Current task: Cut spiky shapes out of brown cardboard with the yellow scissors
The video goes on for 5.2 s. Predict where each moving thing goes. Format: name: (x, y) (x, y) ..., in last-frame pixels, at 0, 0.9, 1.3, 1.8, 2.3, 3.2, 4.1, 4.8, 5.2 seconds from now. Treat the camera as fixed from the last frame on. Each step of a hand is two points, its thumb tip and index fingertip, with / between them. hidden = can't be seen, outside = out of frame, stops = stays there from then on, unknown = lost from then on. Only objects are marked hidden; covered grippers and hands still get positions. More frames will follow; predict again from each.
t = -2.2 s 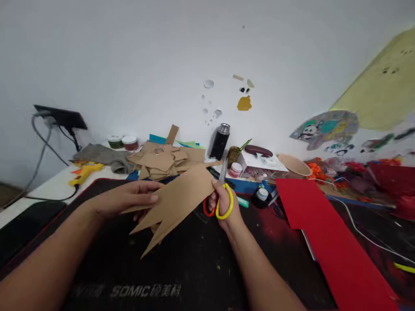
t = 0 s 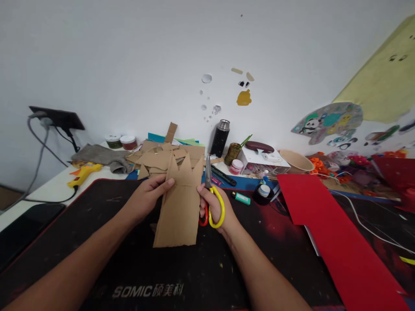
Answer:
spiky brown cardboard piece: (180, 204) (180, 209) (181, 208) (183, 196) (146, 163) (145, 156) (145, 152) stops
yellow and red handled scissors: (209, 194) (207, 194) (207, 193) (211, 190) (196, 198) (188, 207) (186, 211) stops
left hand: (177, 179)/(181, 181) (175, 176)/(178, 176) (176, 176)/(178, 177) (186, 190)/(185, 192) (141, 160)/(141, 158) (147, 159)/(143, 163) (149, 158)/(143, 171) (153, 161)/(148, 175) (154, 161)/(149, 176)
right hand: (196, 185)/(199, 192) (192, 189)/(197, 194) (192, 189)/(197, 194) (198, 182)/(202, 190) (192, 191)/(182, 199) (177, 201)/(175, 212) (169, 211)/(173, 217) (166, 215)/(172, 220) (165, 215)/(171, 220)

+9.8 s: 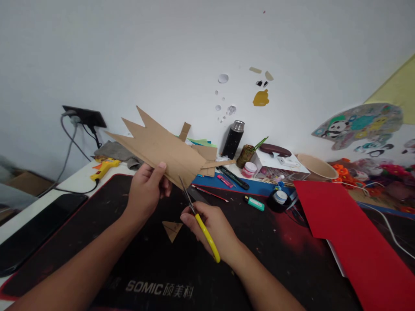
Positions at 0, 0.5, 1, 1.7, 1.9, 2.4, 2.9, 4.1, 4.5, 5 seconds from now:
right hand: (178, 216)/(183, 220) (178, 217)/(183, 222) (182, 216)/(186, 224) (187, 215)/(193, 227) (187, 215)/(194, 228) (187, 215)/(193, 227) (187, 217)/(191, 227) (174, 219)/(183, 224) (180, 216)/(191, 227) (185, 216)/(194, 227)

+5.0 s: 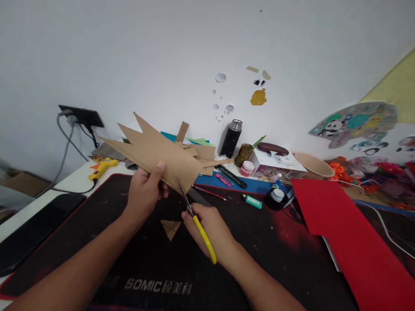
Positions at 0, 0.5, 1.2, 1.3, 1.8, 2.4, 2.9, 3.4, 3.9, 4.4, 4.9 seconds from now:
right hand: (184, 215)/(192, 225) (185, 216)/(192, 226) (173, 223)/(179, 226) (170, 227)/(179, 226) (168, 228)/(178, 225) (175, 216)/(183, 226) (179, 215)/(189, 228) (183, 216)/(191, 225) (173, 223)/(181, 226) (164, 233)/(179, 227) (162, 238)/(177, 223)

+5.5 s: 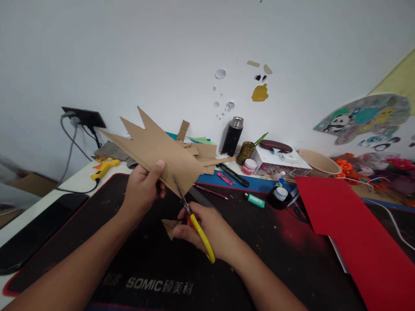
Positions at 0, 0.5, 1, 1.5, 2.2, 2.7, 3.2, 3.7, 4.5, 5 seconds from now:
spiky brown cardboard piece: (160, 152) (162, 155) (163, 155) (157, 151) (161, 153) (165, 157) (166, 157) (167, 158) (164, 156) (164, 155)
right hand: (166, 236)/(179, 223) (174, 217)/(186, 226) (180, 218)/(187, 226) (163, 239)/(178, 226) (171, 223)/(180, 226) (174, 220)/(183, 225) (177, 219)/(185, 227) (181, 218)/(188, 226) (173, 224)/(182, 228) (170, 227)/(180, 228)

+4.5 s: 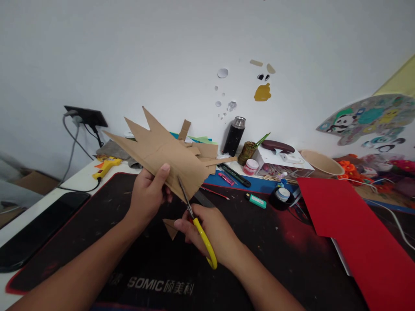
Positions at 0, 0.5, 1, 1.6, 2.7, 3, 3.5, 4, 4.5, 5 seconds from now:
right hand: (174, 224)/(182, 228) (171, 226)/(181, 228) (173, 223)/(182, 226) (178, 218)/(186, 225) (180, 217)/(185, 227) (177, 219)/(182, 226) (168, 229)/(180, 223) (169, 227)/(179, 226) (171, 222)/(181, 224) (177, 216)/(184, 224)

